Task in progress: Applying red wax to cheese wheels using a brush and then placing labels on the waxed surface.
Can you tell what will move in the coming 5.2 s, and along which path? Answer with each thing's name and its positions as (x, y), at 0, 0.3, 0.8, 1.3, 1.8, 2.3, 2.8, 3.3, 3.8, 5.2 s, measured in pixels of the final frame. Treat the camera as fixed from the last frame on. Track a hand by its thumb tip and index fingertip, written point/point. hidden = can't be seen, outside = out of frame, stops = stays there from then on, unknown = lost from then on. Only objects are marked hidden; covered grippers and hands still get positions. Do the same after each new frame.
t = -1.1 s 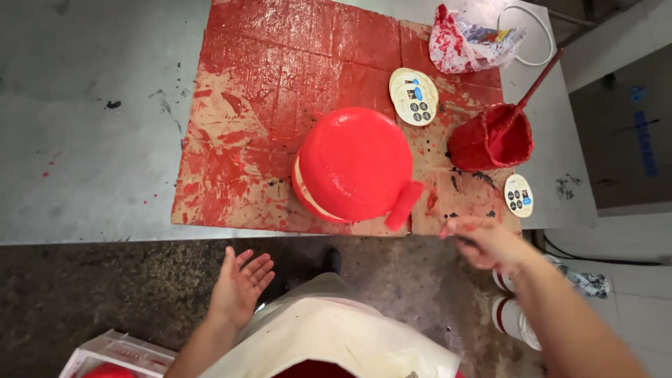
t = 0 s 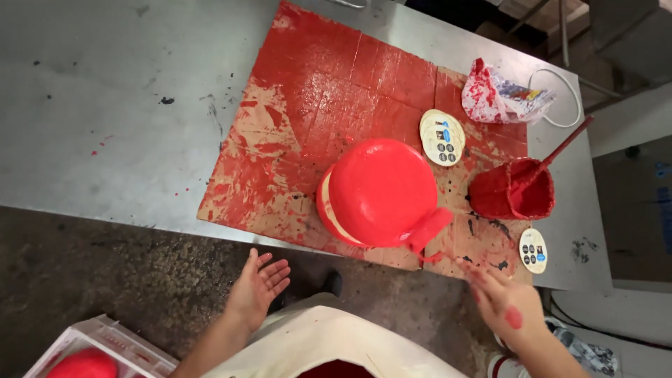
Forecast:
small red paint roller with black handle: (428, 232) (355, 216) (368, 149) (431, 232) (372, 204) (533, 198) (512, 205) stops
round cream cheese label: (443, 139) (443, 139) (443, 139) (443, 139) (443, 139) (443, 139) (443, 139) (443, 139) (444, 136) (390, 183)
left hand: (252, 250)/(271, 256) (260, 248)/(278, 254) (256, 250)/(276, 257) (283, 240)/(296, 248) (256, 251)/(275, 257) (276, 247)/(292, 253) (281, 255)/(294, 261) (272, 273)/(285, 276) (244, 324)/(259, 318) (306, 300)/(313, 293)
right hand: (476, 286)/(462, 264) (408, 222)/(386, 211) (421, 160)/(419, 151) (474, 264)/(469, 271) (415, 231)/(408, 237) (564, 245)/(555, 242) (498, 237)/(493, 234) (465, 194)/(475, 181) (432, 163)/(436, 144) (425, 205)/(427, 202)

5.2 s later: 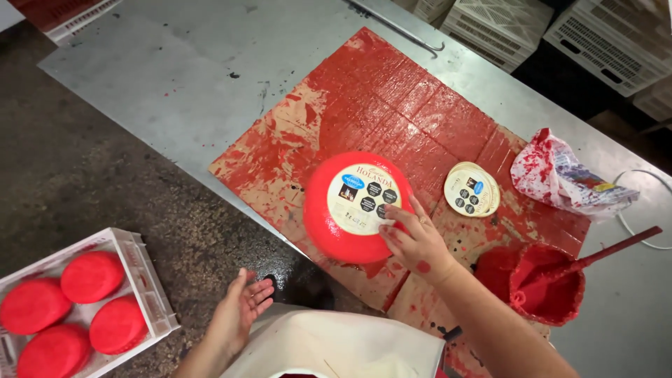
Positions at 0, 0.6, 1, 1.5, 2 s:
left hand: (240, 272)/(256, 273) (234, 270)/(250, 271) (226, 268)/(244, 270) (224, 258)/(241, 263) (220, 243)/(235, 250)
right hand: (382, 231)/(385, 229) (359, 225)/(371, 186) (353, 167)/(363, 136) (332, 200)/(342, 163) (344, 217)/(354, 168)

